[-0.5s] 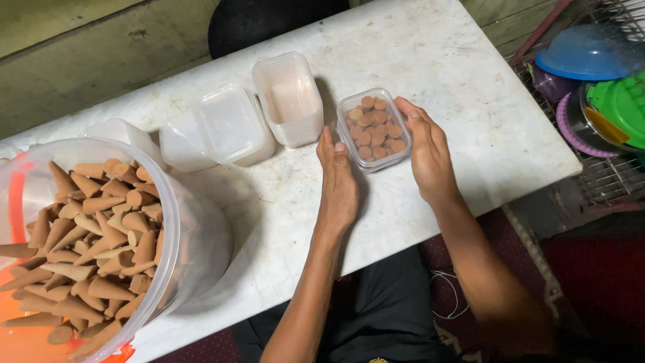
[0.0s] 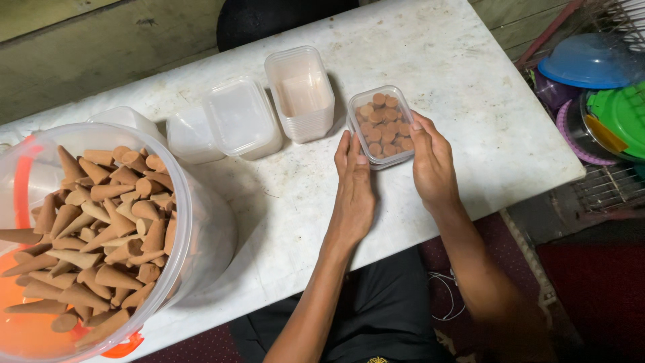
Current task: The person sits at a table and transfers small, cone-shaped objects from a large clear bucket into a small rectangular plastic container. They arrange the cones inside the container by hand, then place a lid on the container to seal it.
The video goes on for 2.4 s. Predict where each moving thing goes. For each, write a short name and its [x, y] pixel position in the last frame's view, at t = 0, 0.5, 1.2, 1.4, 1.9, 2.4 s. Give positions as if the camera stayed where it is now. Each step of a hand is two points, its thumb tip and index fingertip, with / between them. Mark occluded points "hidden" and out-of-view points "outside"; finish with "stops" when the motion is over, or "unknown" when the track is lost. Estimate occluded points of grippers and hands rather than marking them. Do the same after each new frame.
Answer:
left hand: [359, 156]/[355, 131] [369, 158]/[357, 126] [326, 180]/[319, 155] [292, 165]/[272, 136] [291, 144]/[279, 117] [283, 149]/[273, 124]
right hand: [414, 128]/[399, 108] [412, 127]/[397, 107] [424, 125]/[427, 97] [336, 133]/[332, 118] [298, 115]/[292, 115] [315, 100]/[302, 98]

